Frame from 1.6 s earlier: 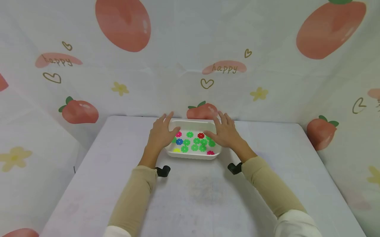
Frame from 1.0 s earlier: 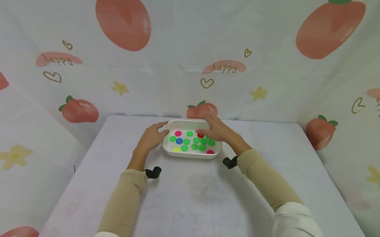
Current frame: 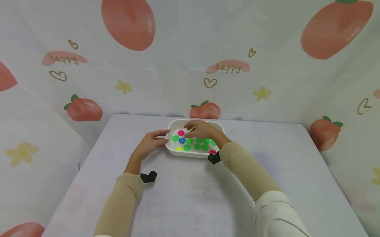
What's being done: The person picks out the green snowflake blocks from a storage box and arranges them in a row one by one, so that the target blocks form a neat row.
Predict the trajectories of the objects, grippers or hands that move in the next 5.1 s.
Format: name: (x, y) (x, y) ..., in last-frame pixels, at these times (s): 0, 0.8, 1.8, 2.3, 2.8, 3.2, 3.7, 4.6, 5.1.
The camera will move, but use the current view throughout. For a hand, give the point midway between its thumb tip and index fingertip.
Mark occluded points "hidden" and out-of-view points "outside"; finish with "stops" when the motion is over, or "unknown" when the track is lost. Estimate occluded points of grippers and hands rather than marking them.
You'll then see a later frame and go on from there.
green snowflake block: (175, 138) (175, 138) (175, 138) (179, 135) (186, 128) (190, 125) (201, 122) (225, 123) (232, 130)
right hand: (182, 133) (173, 135) (171, 139) (177, 134) (184, 127) (188, 124) (199, 121) (225, 121) (232, 129)

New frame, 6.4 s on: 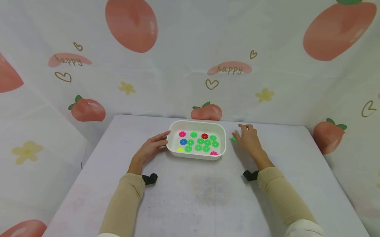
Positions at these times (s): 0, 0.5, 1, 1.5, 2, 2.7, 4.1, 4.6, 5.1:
right hand: (236, 129) (230, 124) (221, 124) (210, 124) (198, 127) (186, 134) (186, 142) stops

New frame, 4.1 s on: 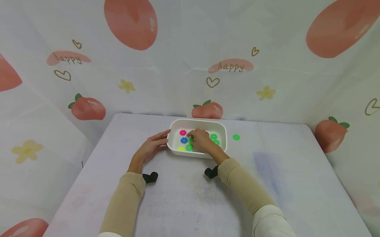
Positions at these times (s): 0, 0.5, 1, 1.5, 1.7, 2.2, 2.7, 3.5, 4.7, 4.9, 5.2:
green snowflake block: (191, 141) (191, 140) (192, 139) (195, 134) (198, 131) (206, 129) (215, 127) (233, 127) (244, 137) stops
right hand: (186, 140) (187, 142) (189, 141) (192, 134) (195, 132) (204, 128) (214, 126) (233, 126) (245, 135) stops

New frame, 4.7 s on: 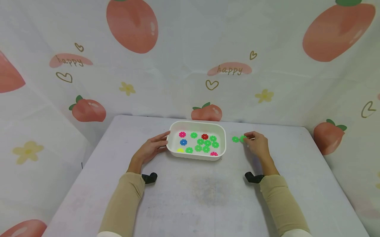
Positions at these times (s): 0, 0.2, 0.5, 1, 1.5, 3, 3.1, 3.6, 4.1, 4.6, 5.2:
right hand: (244, 137) (243, 138) (244, 138) (244, 129) (233, 121) (195, 131) (193, 132) (185, 136) (183, 136) (186, 136) (187, 140)

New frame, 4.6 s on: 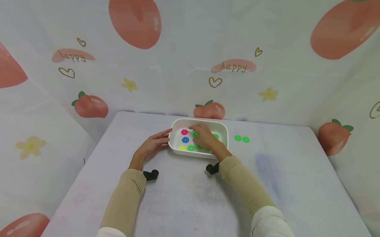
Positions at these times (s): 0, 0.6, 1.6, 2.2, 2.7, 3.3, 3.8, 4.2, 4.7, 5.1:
green snowflake block: (195, 134) (195, 137) (201, 126) (212, 125) (224, 127) (237, 130) (248, 133) (252, 137) (253, 140) (253, 141)
right hand: (189, 134) (189, 138) (198, 125) (211, 124) (223, 125) (238, 128) (248, 132) (254, 136) stops

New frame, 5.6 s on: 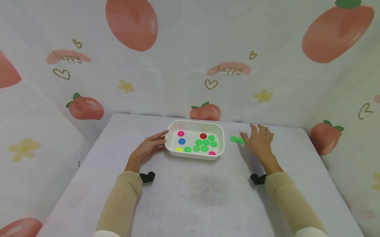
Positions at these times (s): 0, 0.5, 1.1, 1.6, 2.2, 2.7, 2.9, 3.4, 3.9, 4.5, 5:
green snowflake block: (188, 149) (188, 149) (188, 149) (188, 149) (188, 149) (188, 149) (188, 149) (188, 149) (188, 149) (189, 145) (192, 137)
right hand: (246, 129) (234, 126) (222, 126) (210, 127) (195, 131) (186, 135) (183, 136) (182, 140) (184, 148) (186, 146) (189, 137)

